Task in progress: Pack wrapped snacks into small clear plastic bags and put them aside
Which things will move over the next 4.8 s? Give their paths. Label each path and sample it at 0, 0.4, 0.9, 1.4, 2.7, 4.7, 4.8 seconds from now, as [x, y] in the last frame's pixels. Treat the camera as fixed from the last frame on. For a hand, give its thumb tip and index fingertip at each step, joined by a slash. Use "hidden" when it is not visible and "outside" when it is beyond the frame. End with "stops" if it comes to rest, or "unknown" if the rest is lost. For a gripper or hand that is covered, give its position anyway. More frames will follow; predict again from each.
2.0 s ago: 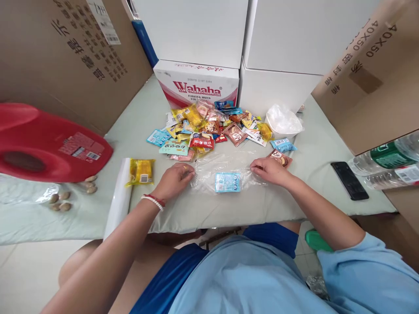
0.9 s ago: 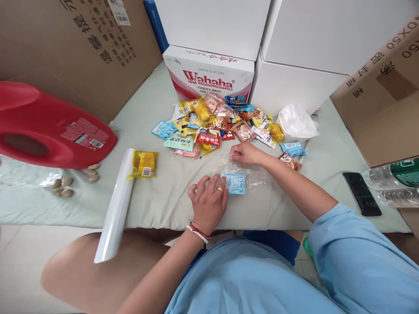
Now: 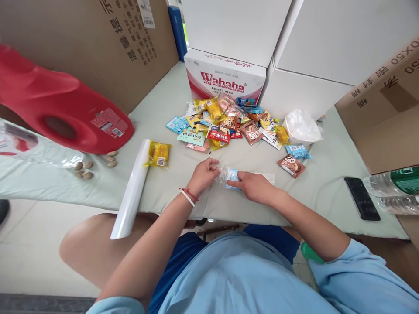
clear plastic bag: [237, 177] [236, 177] [238, 180] [254, 178] [235, 176] hidden hidden
left hand: [221, 170]/[218, 162] [211, 163]/[206, 161] [217, 175]/[216, 173] [238, 177]/[241, 177] [234, 180]/[232, 177] [214, 194]/[215, 189] [216, 192]/[218, 188]
right hand: [242, 186]/[228, 184] [241, 186]/[227, 183] [238, 187]/[228, 183] [241, 195]/[233, 187] [241, 173]/[236, 171] [319, 113]/[321, 117] [301, 126]/[303, 120]

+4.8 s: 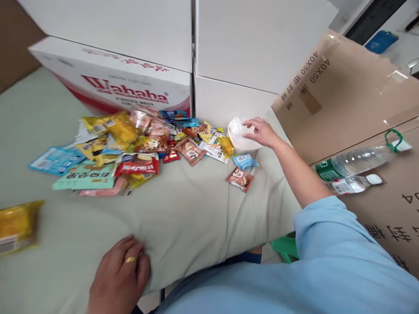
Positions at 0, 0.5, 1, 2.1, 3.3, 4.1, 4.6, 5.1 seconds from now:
clear plastic bag: [241, 133] [228, 189] [178, 240] [182, 244] [182, 245] [198, 232] [179, 231] [187, 243]
left hand: [144, 253]/[147, 246] [144, 262]/[148, 256] [172, 249]/[173, 246] [163, 264]/[165, 256] [169, 256]/[165, 263] [177, 248]/[172, 258] [96, 283]/[101, 284] [145, 301]/[153, 301]
right hand: [242, 136]/[242, 130] [221, 176]/[232, 181] [203, 231]/[209, 223] [197, 242]/[199, 227] [195, 236]/[201, 227] [208, 228]/[217, 220] [223, 213]/[228, 211] [173, 257]/[169, 256]

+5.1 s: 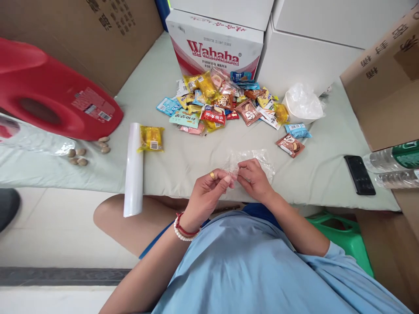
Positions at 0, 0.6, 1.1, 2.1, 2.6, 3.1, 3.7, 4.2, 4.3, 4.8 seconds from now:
clear plastic bag: [251, 166] [242, 169] [246, 175] [241, 170] [249, 174] [247, 167] [244, 170] [242, 167] stops
left hand: [233, 177]/[232, 185] [248, 177]/[242, 183] [220, 178]/[213, 182] [221, 189]/[228, 185] [220, 192]/[226, 185] [219, 191]/[224, 182] [229, 162]/[231, 153] [220, 159]/[214, 144] stops
right hand: [236, 176]/[232, 177] [247, 172]/[245, 171] [272, 160]/[273, 164] [246, 140]/[244, 141] unknown

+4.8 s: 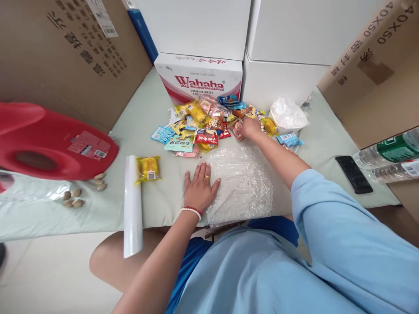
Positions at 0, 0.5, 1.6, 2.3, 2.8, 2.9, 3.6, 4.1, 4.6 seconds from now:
brown snack packet: [238, 130] [235, 182] [232, 181] stops
light blue snack packet: hidden [239, 131] [239, 127] [239, 176] [234, 178] [235, 179] [236, 177] [238, 174] [238, 174]
right hand: [237, 131]/[243, 123] [237, 189]/[229, 172] [236, 131]/[240, 128] [245, 178]/[244, 167] [234, 190]/[227, 172] [236, 190]/[229, 174] [238, 187]/[232, 174] [249, 183]/[250, 178] [271, 214]/[268, 210]

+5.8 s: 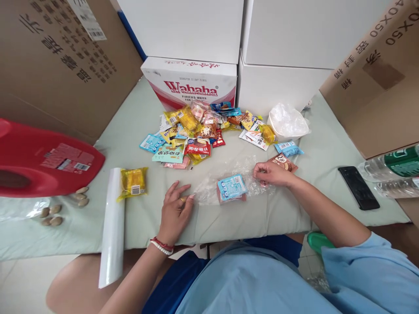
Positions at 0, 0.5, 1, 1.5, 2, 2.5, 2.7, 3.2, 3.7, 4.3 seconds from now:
clear plastic bag: [230, 185] [226, 183] [223, 182] [220, 181] [220, 182] [221, 182] [222, 182] [213, 190] [227, 192] [243, 185]
left hand: [192, 197]/[194, 207] [191, 196]/[193, 209] [192, 196]/[195, 205] [218, 218]/[222, 210] [228, 211]/[235, 199] [231, 202]/[235, 191] [232, 200]/[234, 189] [228, 203]/[236, 192] unknown
right hand: [253, 178]/[256, 178] [234, 197]/[232, 196] [228, 184]/[227, 186] [224, 182]/[222, 176] [224, 184]/[228, 185] [223, 171]/[221, 164] [224, 168]/[223, 156] [230, 194]/[219, 192] [233, 199]/[219, 201] [233, 207]/[225, 204]

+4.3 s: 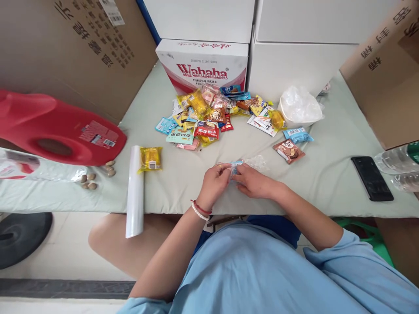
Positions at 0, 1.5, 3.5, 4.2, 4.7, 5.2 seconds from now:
clear plastic bag: [247, 166] [225, 169] [326, 91] stops
light blue snack packet: [236, 168] [225, 169] [326, 91] stops
clear plastic bag: hidden hidden hidden hidden [299, 103] [270, 156]
left hand: [228, 170]/[231, 176] [228, 175]/[226, 175] [203, 187]/[205, 184] [204, 185]/[206, 183] [204, 187]/[206, 184] [194, 189]/[194, 186]
right hand: [237, 186]/[229, 183] [231, 169]/[234, 170] [326, 108]/[323, 108] [326, 109]/[323, 108] [312, 115]/[313, 108] [279, 142]/[285, 145]

